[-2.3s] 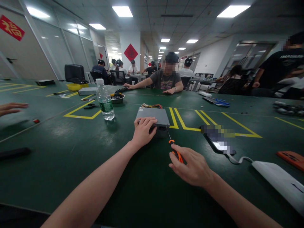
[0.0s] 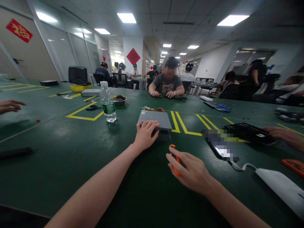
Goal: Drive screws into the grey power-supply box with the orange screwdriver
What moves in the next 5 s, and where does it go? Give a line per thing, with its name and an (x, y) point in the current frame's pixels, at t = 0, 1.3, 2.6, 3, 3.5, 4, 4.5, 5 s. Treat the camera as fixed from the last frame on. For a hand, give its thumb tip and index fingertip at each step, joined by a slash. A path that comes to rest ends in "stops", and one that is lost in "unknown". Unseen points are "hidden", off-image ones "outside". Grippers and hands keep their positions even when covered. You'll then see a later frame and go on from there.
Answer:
orange and black screwdriver: (174, 154) (167, 151) (163, 152) (163, 152) (164, 154) (163, 153) (165, 153) (162, 154)
right hand: (175, 168)/(170, 160) (170, 164)/(166, 163) (162, 176)/(160, 159) (166, 174)/(160, 160) (164, 177)/(163, 162) (166, 176)/(163, 164) (167, 175)/(166, 162) (164, 177)/(163, 162)

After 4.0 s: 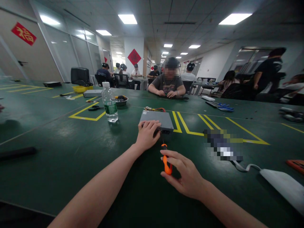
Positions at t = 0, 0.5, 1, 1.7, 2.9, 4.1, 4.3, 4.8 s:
orange and black screwdriver: (165, 153) (167, 153) (165, 154) (169, 151) (165, 152) (172, 152) (167, 154) (177, 156)
right hand: (168, 176)/(166, 164) (169, 175)/(168, 162) (166, 177)/(165, 162) (167, 165)/(166, 159) (165, 170)/(162, 166) (171, 156)/(174, 161) (171, 153)/(169, 161) (176, 156)/(176, 165)

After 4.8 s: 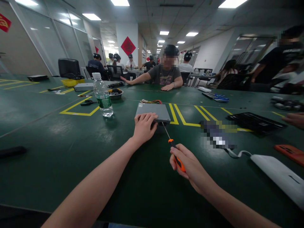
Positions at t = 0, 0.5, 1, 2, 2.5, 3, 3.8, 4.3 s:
right hand: (172, 148)/(173, 156) (181, 147)/(177, 154) (180, 146)/(177, 153) (174, 151)/(174, 151) (173, 150)/(173, 151) (172, 154)/(171, 147) (173, 164)/(167, 156) (176, 163)/(169, 158)

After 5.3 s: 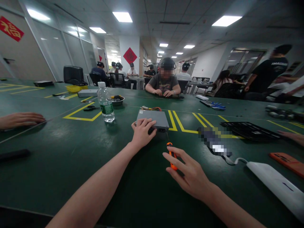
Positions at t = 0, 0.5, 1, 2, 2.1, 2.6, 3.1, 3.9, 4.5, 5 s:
orange and black screwdriver: (171, 152) (172, 151) (171, 152) (171, 151) (172, 150) (168, 149) (162, 149) (163, 148) (160, 150) (161, 151)
right hand: (173, 170)/(167, 157) (173, 168)/(171, 157) (171, 167)/(168, 157) (173, 163)/(168, 158) (175, 160)/(171, 155) (167, 162)/(164, 160) (163, 161)/(161, 159) (164, 161)/(162, 158) (159, 171)/(158, 162) (162, 171)/(159, 158)

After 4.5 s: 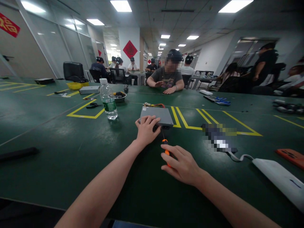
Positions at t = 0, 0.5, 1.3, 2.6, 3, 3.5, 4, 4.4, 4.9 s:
orange and black screwdriver: (166, 148) (166, 149) (162, 149) (168, 148) (173, 147) (175, 145) (166, 148) (165, 149) (167, 148)
right hand: (166, 169)/(164, 159) (168, 168)/(165, 156) (164, 171)/(158, 159) (171, 160)/(166, 155) (173, 155)/(172, 147) (177, 147)/(177, 146) (168, 146)/(167, 150) (166, 146)/(163, 148) (170, 145)/(168, 147)

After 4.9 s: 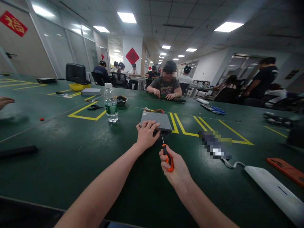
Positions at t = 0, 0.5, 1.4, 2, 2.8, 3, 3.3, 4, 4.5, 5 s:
orange and black screwdriver: (166, 152) (166, 153) (164, 153) (164, 152) (173, 157) (174, 156) (177, 156) (177, 155) (176, 152) (176, 152)
right hand: (168, 149)/(166, 151) (168, 149)/(168, 152) (166, 149)/(163, 150) (166, 149)/(162, 149) (174, 152)/(171, 154) (176, 153)/(173, 155) (177, 154)/(175, 155) (175, 152)/(177, 155) (177, 159)/(178, 153) (179, 165)/(171, 160)

